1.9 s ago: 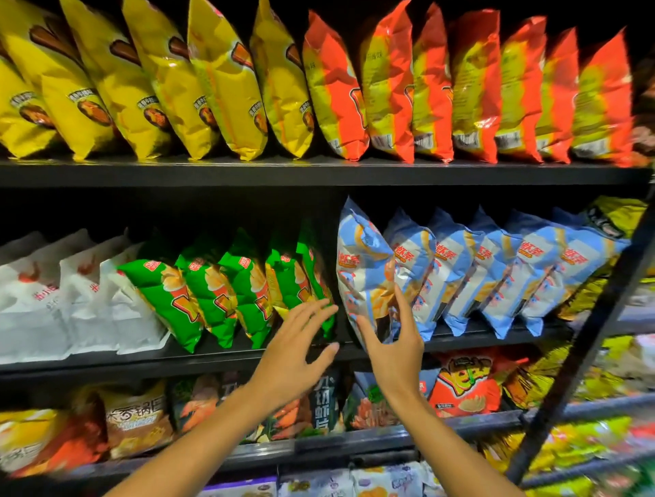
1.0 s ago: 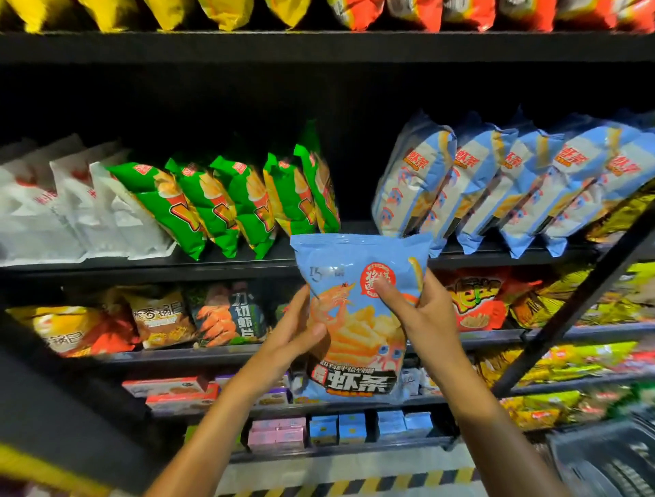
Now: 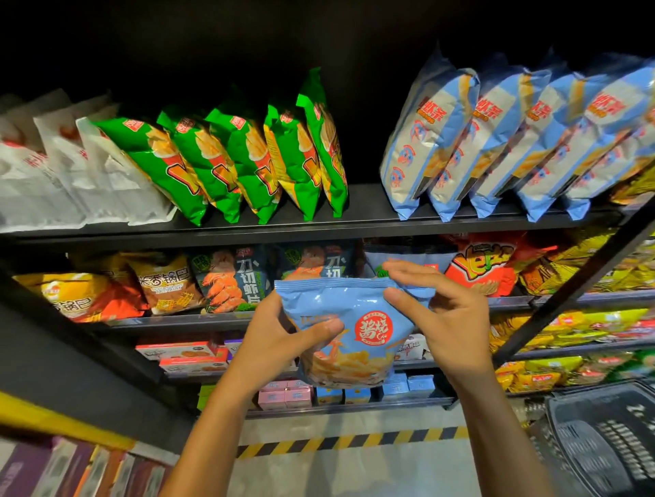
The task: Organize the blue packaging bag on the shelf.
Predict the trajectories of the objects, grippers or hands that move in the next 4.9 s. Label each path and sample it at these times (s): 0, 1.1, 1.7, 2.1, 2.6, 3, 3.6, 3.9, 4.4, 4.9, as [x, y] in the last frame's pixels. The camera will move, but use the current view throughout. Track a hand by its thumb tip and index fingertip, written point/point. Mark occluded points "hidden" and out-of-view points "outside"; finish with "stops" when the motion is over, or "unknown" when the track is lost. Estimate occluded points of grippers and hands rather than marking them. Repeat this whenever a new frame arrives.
blue shrimp stick snack bag: [353, 330] [350, 319] [371, 301] [369, 307] [327, 282] [320, 288] [342, 279] [351, 294] [351, 334] [360, 357]
left hand: [333, 324]/[325, 309] [324, 311]/[318, 296] [316, 302]/[324, 293] unknown
right hand: [391, 296]/[393, 275] [383, 321]/[390, 256] [410, 273]/[388, 273] [406, 281]/[379, 279] [398, 275]/[370, 264] [358, 321]/[354, 275] [357, 317]/[362, 269] [380, 306]/[382, 262] [375, 399]/[369, 330] [381, 344]/[381, 336]

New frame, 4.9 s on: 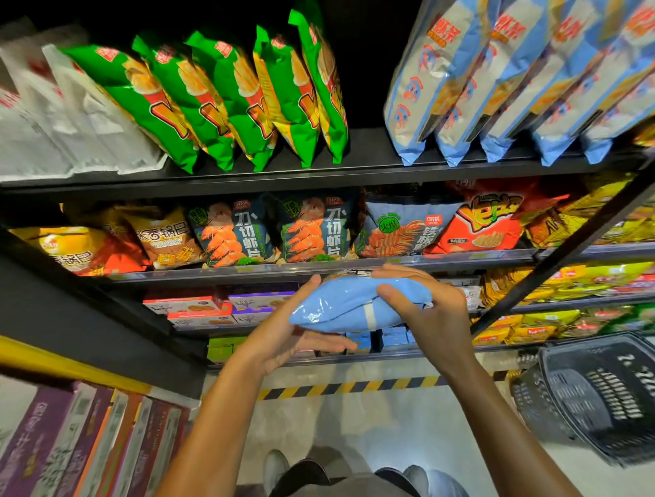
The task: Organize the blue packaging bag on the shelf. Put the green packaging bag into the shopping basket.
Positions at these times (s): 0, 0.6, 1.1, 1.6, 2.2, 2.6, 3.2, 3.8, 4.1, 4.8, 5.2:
blue shrimp stick snack bag: [358, 301] [366, 300] [363, 307] [365, 291] [361, 266] [367, 181] [374, 32] [383, 50] [391, 55] [387, 64] [387, 64]
green potato stick snack bag: [321, 84] [321, 84] [321, 84] [321, 84] [321, 84] [321, 84] [321, 84] [321, 84] [321, 84] [321, 84] [309, 34]
left hand: [318, 281]/[346, 292] [331, 281]/[339, 270] [317, 272]/[333, 273] [319, 266]/[336, 262] [331, 267]/[328, 243] [343, 215]/[351, 195] [381, 90]/[340, 51] [393, 106]/[349, 40] [397, 116]/[367, 46] [314, 165]/[315, 125] [297, 185]/[298, 152]
right hand: [379, 287]/[380, 280] [390, 270]/[393, 287] [405, 259]/[408, 296] [432, 245]/[395, 258] [391, 291]/[402, 244] [396, 219]/[421, 157] [410, 128]/[462, 100] [406, 134]/[449, 104] [405, 139]/[449, 109] [325, 130]/[356, 70] [327, 103]/[329, 69]

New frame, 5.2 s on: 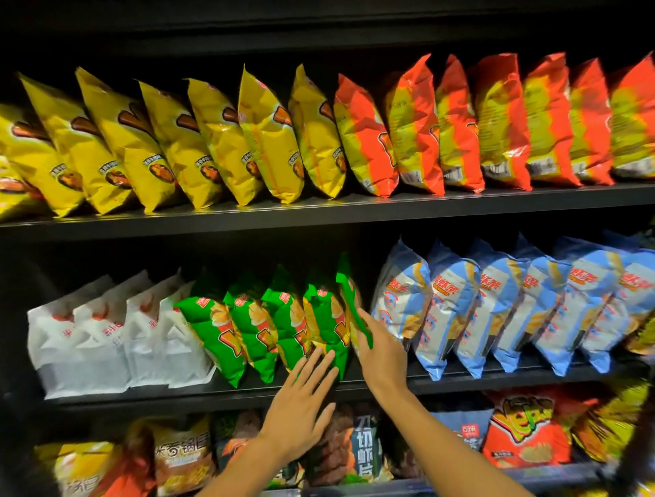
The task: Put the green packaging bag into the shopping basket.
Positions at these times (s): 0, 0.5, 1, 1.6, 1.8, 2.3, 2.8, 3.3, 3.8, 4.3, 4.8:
green potato stick snack bag: [354, 302] [385, 339] [391, 418] outside outside outside outside outside outside outside outside
left hand: [335, 401]/[334, 367] [397, 391]/[352, 328] [346, 406]/[350, 387] [388, 455]/[376, 433] [386, 468]/[381, 461] [389, 470]/[394, 471] [393, 477]/[397, 480] [371, 447]/[409, 472] [353, 432]/[377, 457] outside/[443, 481] outside
right hand: [360, 330]/[360, 306] [391, 367]/[394, 338] [448, 416]/[483, 368] [433, 452]/[428, 450] [439, 472]/[435, 475] [442, 474]/[439, 462] [442, 485]/[447, 476] [429, 488]/[419, 463] [441, 490]/[429, 412] outside/[502, 483] outside

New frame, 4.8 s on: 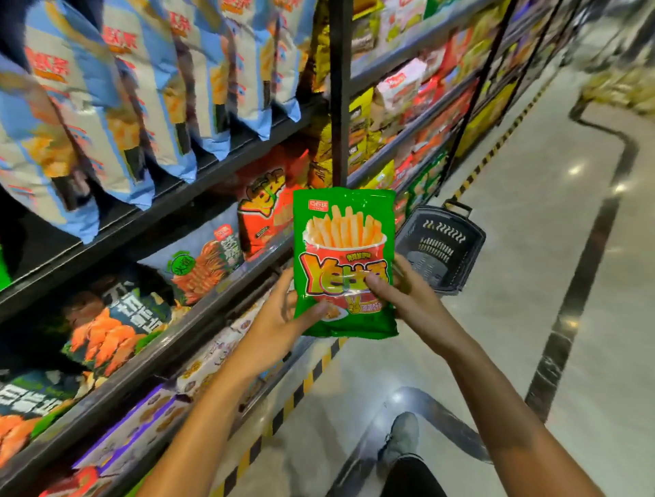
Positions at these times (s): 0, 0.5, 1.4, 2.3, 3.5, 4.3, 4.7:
green potato stick snack bag: [345, 263] [526, 204] [471, 199] [419, 266] [414, 277] stops
left hand: [323, 307]/[316, 268] [495, 237]/[493, 210] [443, 188]/[432, 195] [404, 242]/[403, 226] [438, 203]/[440, 195] [459, 172]/[446, 164] [399, 198]/[379, 183]
right hand: [370, 276]/[369, 251] [546, 224]/[548, 206] [474, 210]/[480, 207] [422, 272]/[425, 273] [465, 209]/[465, 212] [482, 176]/[475, 172] [421, 174]/[405, 164]

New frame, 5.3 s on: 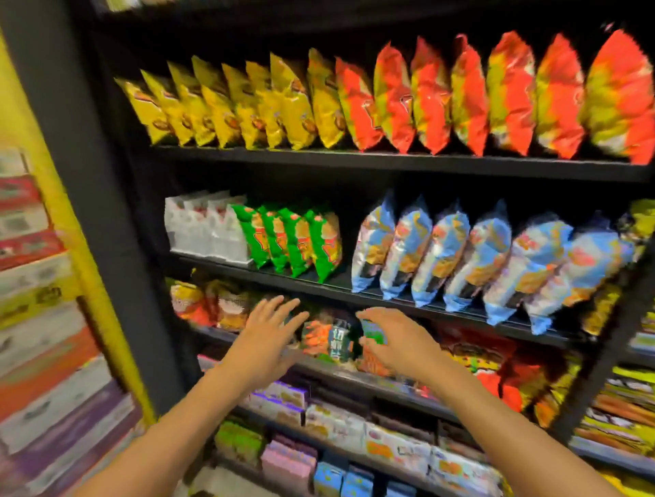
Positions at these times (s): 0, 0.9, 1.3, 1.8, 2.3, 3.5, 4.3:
green potato stick snack bag: [324, 244] [311, 231] [308, 225] [272, 227] [249, 244] [241, 254] [230, 270]
green potato stick snack bag: [297, 242] [297, 242] [297, 242] [297, 242] [326, 245] [307, 240] [307, 240]
left hand: [296, 356]/[300, 322] [280, 251]/[293, 222] [280, 248]/[291, 225] [281, 256]/[282, 231] [258, 246]/[258, 242] [246, 258]/[259, 250] [248, 274]/[262, 265]
right hand: [359, 335]/[355, 307] [307, 249]/[334, 224] [315, 242]/[336, 219] [292, 273]/[306, 235] [314, 238]/[355, 246] [273, 250]/[284, 241] [274, 269]/[276, 263]

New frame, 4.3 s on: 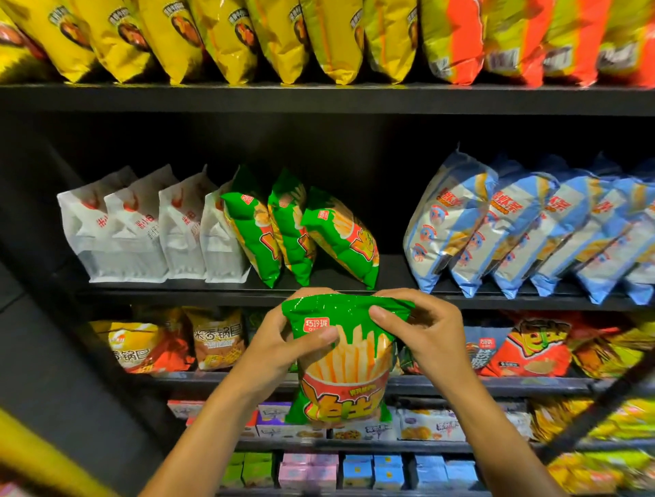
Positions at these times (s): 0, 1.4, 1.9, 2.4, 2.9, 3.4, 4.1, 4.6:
green potato stick snack bag: [344, 359] [369, 390] [421, 351] [444, 363] [410, 360] [440, 398] [498, 420] [522, 467]
left hand: [332, 334]/[334, 304] [344, 323]/[366, 322] [386, 322]/[390, 309] [410, 358]/[416, 328] [390, 369]/[376, 350] [396, 400]/[393, 372] [467, 442]/[428, 375] outside/[509, 429]
right hand: [377, 314]/[376, 302] [423, 321]/[393, 324] [452, 341]/[432, 333] [471, 341]/[429, 335] [515, 366]/[471, 344] [505, 466]/[477, 392] outside/[514, 432] [541, 445]/[527, 424]

